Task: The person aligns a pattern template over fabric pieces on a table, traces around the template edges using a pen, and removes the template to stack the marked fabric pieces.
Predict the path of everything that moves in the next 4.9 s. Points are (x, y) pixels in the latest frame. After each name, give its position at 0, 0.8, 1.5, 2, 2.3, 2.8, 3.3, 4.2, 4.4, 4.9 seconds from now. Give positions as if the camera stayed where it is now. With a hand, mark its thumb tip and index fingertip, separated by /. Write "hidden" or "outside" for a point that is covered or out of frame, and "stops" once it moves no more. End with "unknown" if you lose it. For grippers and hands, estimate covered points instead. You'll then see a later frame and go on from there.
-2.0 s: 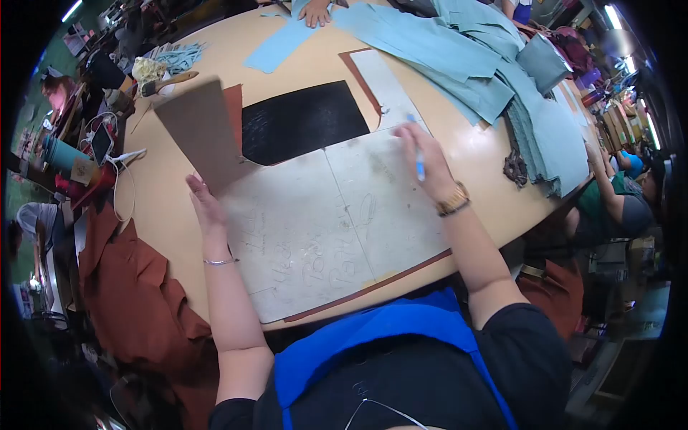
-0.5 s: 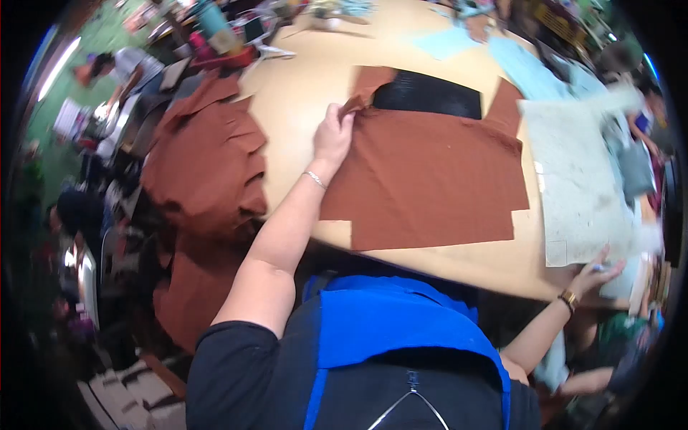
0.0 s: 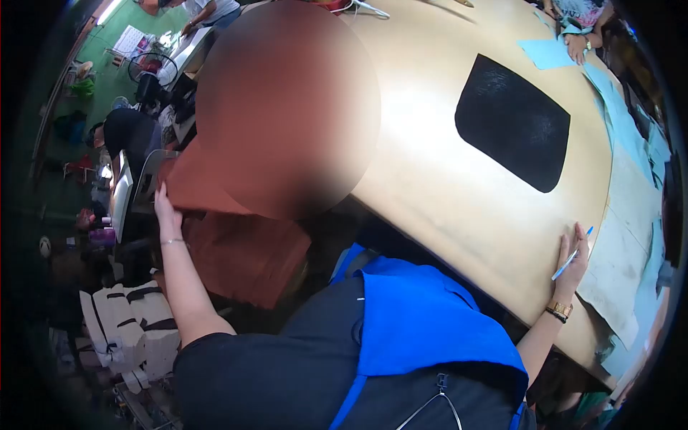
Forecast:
blue ballpoint pen: (572, 255) (572, 256) (572, 255) (571, 278) (502, 265) (579, 275) hidden (570, 259) (556, 280) (585, 345)
rust-brown fabric piece: (210, 177) (267, 230) stops
rust-brown fabric piece: (276, 96) (272, 93) (284, 99) (485, 189) (494, 187) (508, 189) (536, 167) (525, 152) (508, 169) (460, 263)
left hand: (162, 181)/(165, 176) (308, 128)/(301, 121) (334, 66)/(342, 73) (443, 251)/(460, 227) (458, 223)/(457, 216) (426, 175)/(450, 172) (463, 38)/(456, 46) (442, 149)/(458, 148) (419, 176)/(438, 172) (424, 200)/(423, 172)
right hand: (567, 239)/(578, 225) (567, 239)/(579, 227) (568, 241)/(580, 229) (563, 257)/(578, 247) (467, 280)/(498, 237) (569, 268)/(583, 251) (661, 199)/(662, 194) (569, 248)/(573, 241) (552, 272)/(556, 264) (601, 321)/(606, 322)

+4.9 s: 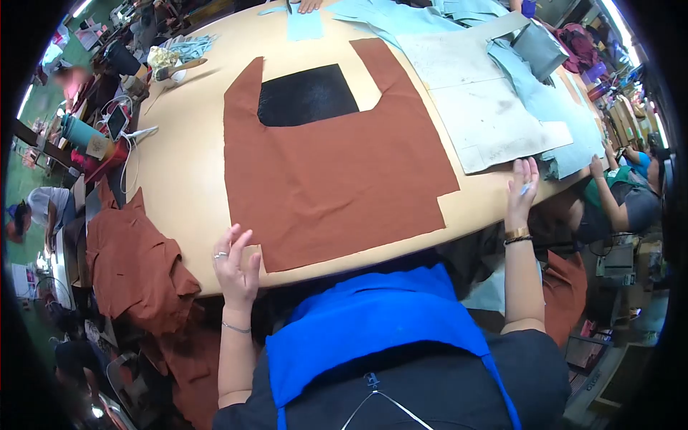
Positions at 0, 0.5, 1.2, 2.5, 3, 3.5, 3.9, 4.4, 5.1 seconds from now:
grey cardboard pattern template: (473, 99) (469, 88) (403, 146) (339, 184) (340, 185) (338, 180) (340, 181) (340, 188) (340, 188)
blue ballpoint pen: (525, 190) hidden hidden (448, 146) (451, 148) (460, 146) (458, 151) (462, 137) (357, 103)
left hand: (264, 254)/(248, 234) (265, 251)/(251, 232) (268, 162)/(287, 146) (238, 199)/(227, 190) (241, 200)/(228, 189) (243, 202)/(225, 192) (242, 202)/(230, 190) (246, 181)/(233, 167) (317, 143)/(312, 125)
right hand: (515, 163)/(523, 157) (515, 124)/(520, 132) (547, 47)/(515, 26) (421, 147)/(436, 129) (431, 144)/(438, 131) (434, 140)/(438, 128) (435, 142)/(439, 132) (443, 116)/(439, 117) (334, 110)/(338, 110)

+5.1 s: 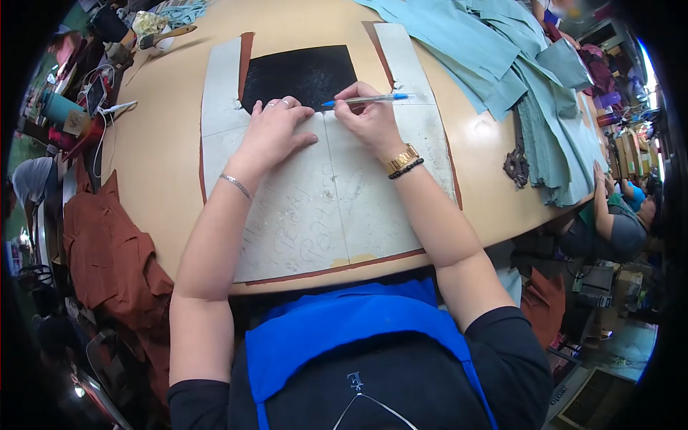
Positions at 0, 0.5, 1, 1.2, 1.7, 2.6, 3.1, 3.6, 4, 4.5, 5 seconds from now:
grey cardboard pattern template: (333, 188) (333, 188) (333, 188) (333, 188) (333, 188) (333, 188) (333, 188) (334, 188) (337, 185) (507, 100) (515, 114)
blue ballpoint pen: (365, 99) (361, 108) (339, 87) (287, 81) (268, 89) (432, 90) (430, 88) (461, 169) (481, 170) (560, 206) (448, 147)
rust-brown fabric piece: (339, 269) (339, 269) (339, 269) (339, 269) (339, 269) (339, 269) (339, 269) (339, 269) (339, 269) (339, 269) (326, 188)
left hand: (311, 138)/(307, 116) (290, 151)/(284, 130) (281, 156)/(257, 125) (281, 158)/(257, 126) (281, 159)/(252, 121) (281, 157)/(257, 122) (280, 157)/(256, 124) (257, 156)/(227, 124) (248, 161)/(205, 137) (242, 159)/(192, 149) (229, 156)/(218, 150)
right hand: (337, 103)/(341, 104) (333, 111)/(338, 114) (312, 88)/(313, 85) (259, 94)/(261, 94) (246, 103)/(250, 102) (410, 85)/(411, 88) (413, 86)/(411, 87) (444, 159)/(449, 152) (444, 161)/(442, 147) (559, 170)/(566, 164) (434, 134)/(444, 118)

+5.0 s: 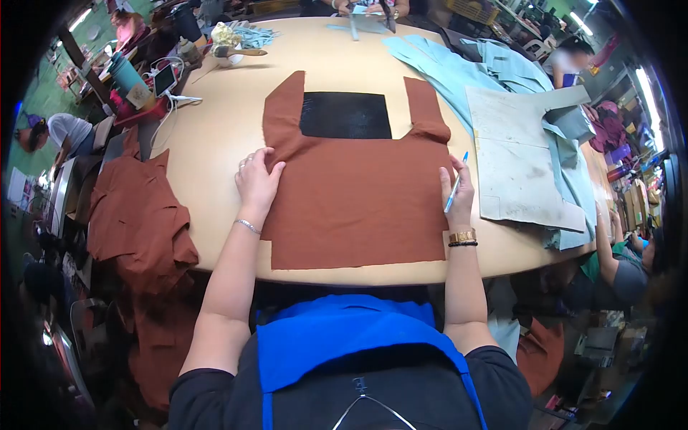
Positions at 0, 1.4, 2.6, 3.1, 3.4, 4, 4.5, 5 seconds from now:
blue ballpoint pen: (456, 183) (457, 184) (461, 186) (391, 237) (363, 254) (419, 227) (484, 128) (522, 72)
rust-brown fabric piece: (355, 199) (161, 336) stops
rust-brown fabric piece: (138, 210) (138, 210) (317, 199) (315, 205) (317, 196) (333, 204) (348, 179) (385, 7)
left hand: (280, 162)/(271, 155) (159, 246)/(143, 239) (352, 272)/(355, 241) (331, 280)/(329, 266) (329, 259)/(326, 248) (259, 247)/(268, 229) (224, 122)/(226, 127) outside
right hand: (445, 170)/(454, 158) (443, 172)/(446, 164) (450, 170)/(452, 163) (371, 249)/(371, 227) (352, 268)/(349, 244) (411, 228)/(406, 218) (460, 113)/(459, 104) (521, 32)/(510, 14)

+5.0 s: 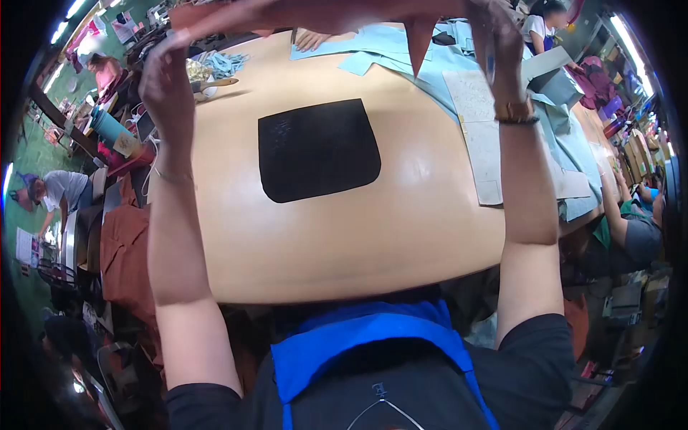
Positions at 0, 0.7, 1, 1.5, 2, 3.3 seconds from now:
grey cardboard pattern template: (484, 140) (484, 140) (484, 140) (491, 132) (483, 113) (361, 201)
blue ballpoint pen: (490, 48) (459, 226) (514, 222) hidden hidden (464, 182)
rust-brown fabric piece: (333, 13) (350, 196) (357, 201) (353, 210) stops
left hand: (183, 46)/(184, 38) (279, 266)/(284, 257) (315, 267)/(315, 260) (324, 283)/(320, 276) (310, 228)/(310, 211) (263, 208)/(254, 195)
right hand: (479, 5)/outside (452, 222)/(447, 214) (502, 194)/(524, 187) (539, 164)/(541, 169) (595, 82)/(577, 66) (441, 185)/(457, 168)

